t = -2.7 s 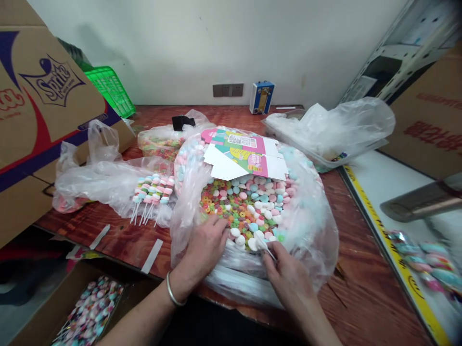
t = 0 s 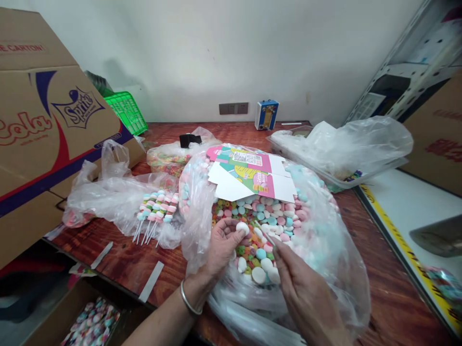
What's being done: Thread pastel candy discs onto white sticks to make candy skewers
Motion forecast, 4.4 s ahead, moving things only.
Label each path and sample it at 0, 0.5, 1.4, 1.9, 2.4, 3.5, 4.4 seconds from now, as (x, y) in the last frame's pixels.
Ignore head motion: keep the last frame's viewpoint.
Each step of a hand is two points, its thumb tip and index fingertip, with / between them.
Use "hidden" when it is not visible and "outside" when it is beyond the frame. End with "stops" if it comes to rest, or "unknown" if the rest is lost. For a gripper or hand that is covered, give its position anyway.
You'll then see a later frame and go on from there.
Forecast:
white stick: (266, 236) (257, 246) (259, 250) (251, 224) (246, 219) (259, 233) (284, 213)
white candy disc: (243, 229) (243, 231) (255, 244) (257, 228) (251, 222) (271, 246) (287, 222)
red gummy ring: hidden hidden hidden hidden hidden (265, 241) (285, 216)
left hand: (249, 229)/(239, 226) (251, 234)/(237, 226) (251, 255)/(252, 236) (233, 226)/(238, 221) (235, 227)/(242, 221) (268, 235)/(267, 234) (259, 218)/(263, 209)
right hand: (274, 255)/(265, 236) (272, 277)/(264, 252) (264, 257)/(259, 254) (270, 234)/(267, 236) (266, 222)/(264, 229) (274, 250)/(265, 250) (276, 225)/(272, 220)

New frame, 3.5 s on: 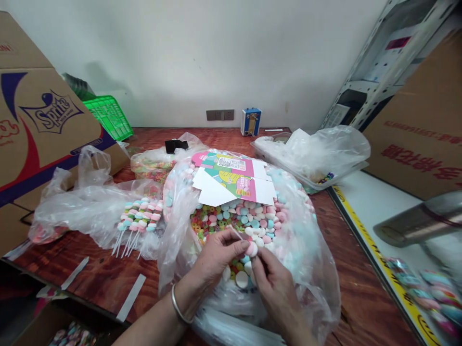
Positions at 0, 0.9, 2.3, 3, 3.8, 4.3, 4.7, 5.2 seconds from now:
white stick: (241, 237) (265, 216) (251, 243) (248, 253) (231, 228) (233, 234) (238, 238) (233, 258)
white candy disc: (252, 249) (268, 225) (259, 255) (247, 248) (234, 229) (238, 236) (242, 241) (233, 257)
red gummy ring: (246, 244) (265, 219) (253, 248) (243, 243) (231, 227) (231, 232) (236, 236) (229, 248)
blue and white candy disc: hidden hidden (240, 225) (239, 238) (226, 225) (225, 227) (230, 231) (226, 239)
small gummy ring: hidden hidden hidden hidden hidden (215, 218) (223, 222) (224, 220)
left hand: (249, 239)/(249, 237) (243, 222)/(246, 212) (243, 232)/(241, 221) (234, 247)/(240, 231) (214, 230)/(220, 229) (216, 218)/(215, 214) (221, 224)/(226, 216) (226, 218)/(227, 219)
right hand: (255, 253)/(247, 253) (257, 228)/(254, 224) (264, 270)/(255, 270) (252, 259)/(247, 265) (248, 234)/(242, 237) (242, 240)/(241, 245) (246, 248)/(243, 253) (237, 267)/(230, 279)

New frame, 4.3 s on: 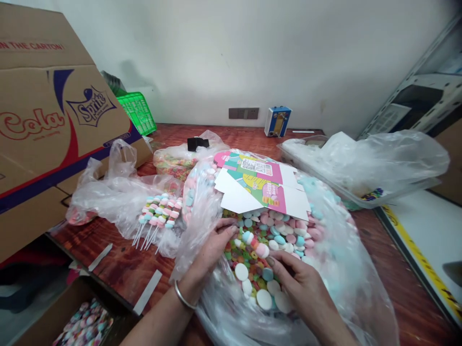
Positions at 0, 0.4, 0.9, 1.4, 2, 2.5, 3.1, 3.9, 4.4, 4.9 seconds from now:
white stick: (257, 246) (264, 253) (259, 276) (267, 262) (283, 225) (313, 247) (303, 274) (295, 277) (281, 276) (249, 341)
white candy disc: (263, 250) (268, 258) (258, 274) (271, 276) (283, 227) (310, 247) (305, 278) (296, 281) (278, 275) hidden
red gummy ring: (255, 244) (262, 250) (253, 263) (266, 242) (278, 222) (307, 240) (299, 269) (291, 272) (274, 266) hidden
blue and white candy disc: (248, 237) (254, 243) (251, 253) (263, 234) (273, 217) (306, 230) (292, 256) (286, 260) (271, 257) hidden
small gummy ring: (238, 226) (247, 232) (251, 232) (260, 222) (268, 213) (304, 224) (288, 248) (282, 253) hidden hidden
blue and white candy disc: hidden hidden hidden hidden hidden (289, 245) (268, 234) (273, 241) (266, 241) (246, 296)
left hand: (239, 226)/(237, 221) (246, 234)/(250, 226) (254, 231)/(253, 230) (269, 245)/(279, 259) (271, 231)/(271, 232) (295, 249)/(295, 241) (273, 239)/(267, 229) (274, 247)/(276, 233) (262, 228)/(269, 230) (255, 296)/(263, 291)
right hand: (269, 256)/(265, 260) (274, 267)/(268, 271) (262, 288)/(253, 299) (267, 284)/(254, 270) (289, 234)/(280, 229) (300, 259)/(288, 241) (313, 298)/(299, 281) (300, 297)/(289, 305) (282, 293)/(270, 292) outside/(225, 309)

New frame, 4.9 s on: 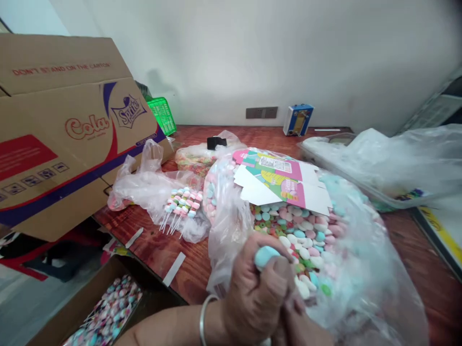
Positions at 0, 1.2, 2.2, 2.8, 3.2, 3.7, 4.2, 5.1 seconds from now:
white stick: (270, 288) (197, 225) hidden hidden hidden hidden hidden hidden
white stick: hidden hidden (305, 271) (355, 284) (308, 235) (306, 264) (357, 314) (350, 284)
left hand: (276, 256)/(282, 255) (233, 247)/(243, 241) (307, 268)/(306, 262) (286, 242)/(292, 242) (283, 259)/(285, 255) (287, 264)/(291, 270) (313, 276)/(314, 279) (338, 283)/(328, 276)
right hand: (262, 308)/(246, 277) outside/(290, 322) (345, 343)/(340, 315) (347, 278)/(335, 269) (309, 256)/(307, 258) (321, 294)/(311, 283) (335, 308)/(329, 312) (337, 294)/(323, 295)

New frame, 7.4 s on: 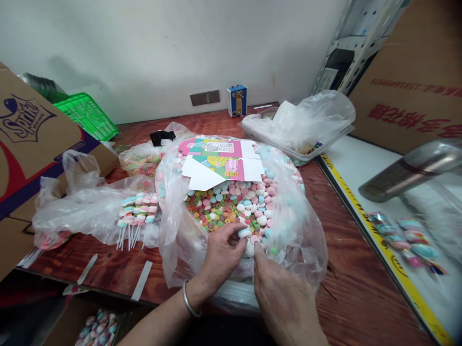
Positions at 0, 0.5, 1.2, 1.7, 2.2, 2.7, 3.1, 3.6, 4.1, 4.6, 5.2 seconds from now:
white stick: (252, 241) (256, 225) (242, 214) (255, 223) (254, 226) (254, 225) (254, 223) (262, 235) (252, 226) (276, 212) (263, 222)
blue and white candy disc: (245, 233) (263, 230) (246, 216) (260, 225) (263, 234) (261, 231) (259, 229) (257, 229) (257, 231) (279, 218) (272, 232)
green gummy ring: hidden hidden hidden hidden hidden hidden hidden (249, 220) (253, 224) (277, 210) (267, 226)
left hand: (246, 240)/(249, 228) (232, 224)/(239, 218) (239, 220)/(236, 224) (233, 224)/(238, 219) (243, 220)/(245, 217) (219, 209)/(227, 207) (230, 206)/(233, 209) (251, 218)/(244, 218) (255, 218)/(259, 227) (247, 207)/(250, 202) (256, 204)/(249, 195)
right hand: (268, 266)/(256, 246) (275, 242)/(270, 239) (256, 225)/(251, 229) (270, 234)/(262, 230) (275, 246)/(266, 239) (271, 242)/(264, 240) (268, 239)/(261, 237) (264, 239)/(260, 244) (259, 237)/(250, 235) (280, 225)/(273, 229) (278, 243)/(271, 248)

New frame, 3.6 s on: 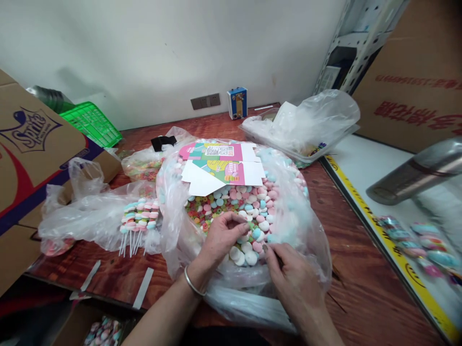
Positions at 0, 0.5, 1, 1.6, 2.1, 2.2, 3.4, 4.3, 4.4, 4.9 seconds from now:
white stick: (264, 242) (253, 232) (278, 217) (265, 229) (263, 227) (263, 228) (253, 241) (258, 245) stops
blue and white candy disc: (258, 235) (259, 237) (281, 224) (274, 239) (271, 239) (271, 239) (252, 236) (254, 241) stops
green gummy ring: (250, 226) (253, 230) (279, 215) (269, 232) (267, 232) (266, 232) (247, 230) (249, 234) stops
blue and white candy disc: hidden hidden hidden (250, 206) (254, 214) (255, 215) (242, 225) (244, 228) (243, 228) (247, 226)
orange gummy ring: hidden hidden hidden hidden hidden hidden (230, 212) (237, 220) (237, 222) (243, 221)
left hand: (251, 224)/(245, 224) (256, 225)/(260, 234) (248, 212)/(251, 207) (256, 210)/(249, 201) (259, 217)/(256, 210) (259, 218)/(257, 212) (228, 212)/(227, 214) (240, 223)/(237, 217) (240, 226)/(240, 220) (223, 214)/(226, 213)
right hand: (266, 246)/(262, 252) (260, 244)/(252, 242) (283, 232)/(276, 235) (280, 251)/(274, 256) (277, 251)/(272, 261) (275, 249)/(271, 261) (258, 243)/(257, 252) (259, 249)/(258, 259) stops

